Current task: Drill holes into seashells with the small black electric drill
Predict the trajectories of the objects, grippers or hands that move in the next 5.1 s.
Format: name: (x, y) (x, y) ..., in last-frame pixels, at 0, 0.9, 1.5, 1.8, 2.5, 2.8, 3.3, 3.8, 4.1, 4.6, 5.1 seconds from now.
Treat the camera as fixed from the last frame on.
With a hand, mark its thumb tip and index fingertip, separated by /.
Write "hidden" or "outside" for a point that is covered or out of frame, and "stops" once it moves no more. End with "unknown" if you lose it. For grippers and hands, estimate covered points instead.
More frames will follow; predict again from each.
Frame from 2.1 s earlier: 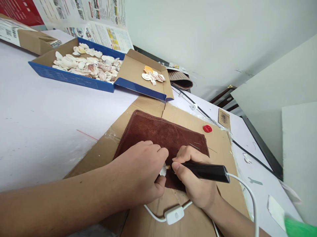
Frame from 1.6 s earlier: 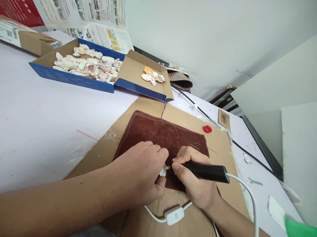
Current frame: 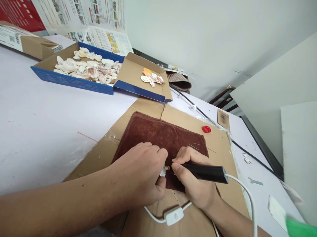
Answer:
small black electric drill: (200, 172) (227, 166) (231, 129) (224, 132) (213, 144) (207, 147) (245, 133) (217, 140) (213, 141) (211, 139) (210, 139)
red bottle cap: (206, 129) (206, 129) (208, 129) (207, 129) (189, 139) (183, 142) stops
right hand: (174, 161)/(180, 172) (200, 148)/(203, 155) (213, 126)/(220, 118) (208, 132)/(213, 122) (195, 145)/(194, 128) (190, 149)/(187, 133) (235, 122)/(224, 116) (197, 137)/(196, 137) (195, 139)/(195, 138) (194, 138)/(193, 138) (192, 138)/(192, 139)

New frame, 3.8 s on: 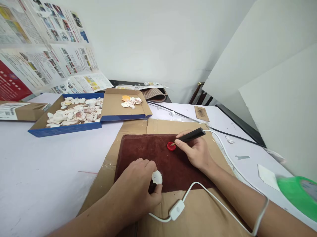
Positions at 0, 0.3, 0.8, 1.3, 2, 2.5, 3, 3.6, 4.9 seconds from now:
small black electric drill: (190, 136) (188, 138) (186, 137) (186, 137) (193, 162) (182, 165) (181, 166) (181, 166) (187, 164)
left hand: (151, 182)/(152, 183) (152, 182)/(152, 184) (152, 183)/(153, 184) (152, 182)/(153, 184) (153, 183)/(152, 184) (152, 181)/(151, 184) (153, 181)/(151, 184) (152, 181)/(152, 183) (155, 180)/(157, 178)
right hand: (175, 139)/(177, 139) (175, 141)/(176, 140) (174, 141)/(174, 141) (173, 141)/(174, 141) (171, 163)/(174, 164) (165, 169)/(169, 171) (164, 170)/(169, 172) (164, 170)/(167, 172) (169, 167)/(172, 168)

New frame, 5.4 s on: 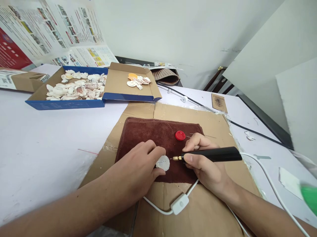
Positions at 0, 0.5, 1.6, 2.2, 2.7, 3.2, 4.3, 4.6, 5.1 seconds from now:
small black electric drill: (211, 155) (200, 161) (197, 163) (196, 163) (197, 163) (196, 164) (210, 151) (234, 151) (214, 157)
white seashell with reddish-brown back: (163, 163) (162, 164) (162, 165) (162, 165) (162, 165) (162, 165) (154, 158) (159, 160) (159, 160)
left hand: (157, 167)/(163, 164) (158, 168)/(162, 166) (158, 168)/(161, 168) (158, 168)/(160, 169) (159, 167)/(160, 168) (158, 168)/(161, 168) (155, 160)/(159, 158) (160, 169)/(159, 157) (156, 164)/(159, 160)
right hand: (183, 153)/(188, 155) (175, 159)/(181, 162) (173, 160)/(179, 164) (173, 160)/(178, 164) (172, 160)/(178, 165) (173, 160)/(178, 164) (181, 145)/(187, 145) (190, 140)/(196, 141) (180, 154)/(185, 146)

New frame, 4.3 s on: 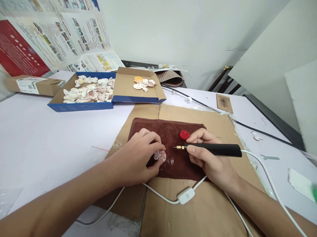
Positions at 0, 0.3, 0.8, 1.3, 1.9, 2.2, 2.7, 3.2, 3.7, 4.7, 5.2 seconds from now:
small black electric drill: (213, 149) (235, 148) (216, 154) (208, 164) (206, 167) (203, 174) (202, 173) (202, 170) (201, 168) (206, 169) (205, 165)
white seashell with reddish-brown back: (160, 156) (165, 158) (165, 158) (164, 159) (164, 161) stops
left hand: (161, 158)/(165, 156) (166, 166)/(164, 155) (162, 162)/(164, 158) (161, 161)/(162, 160) (159, 164)/(164, 162) (159, 164)/(163, 162) (159, 165)/(163, 162) (159, 165)/(163, 162) (159, 166)/(163, 163) (164, 165)/(166, 157) (166, 166)/(161, 162)
right hand: (186, 144)/(191, 144) (194, 138)/(200, 140) (185, 151)/(189, 145) (178, 160)/(182, 159) (178, 163)/(181, 162) (176, 170)/(177, 171) (177, 169)/(177, 168) (177, 165)/(176, 165) (176, 161)/(176, 162) (181, 163)/(186, 168) (180, 160)/(185, 164)

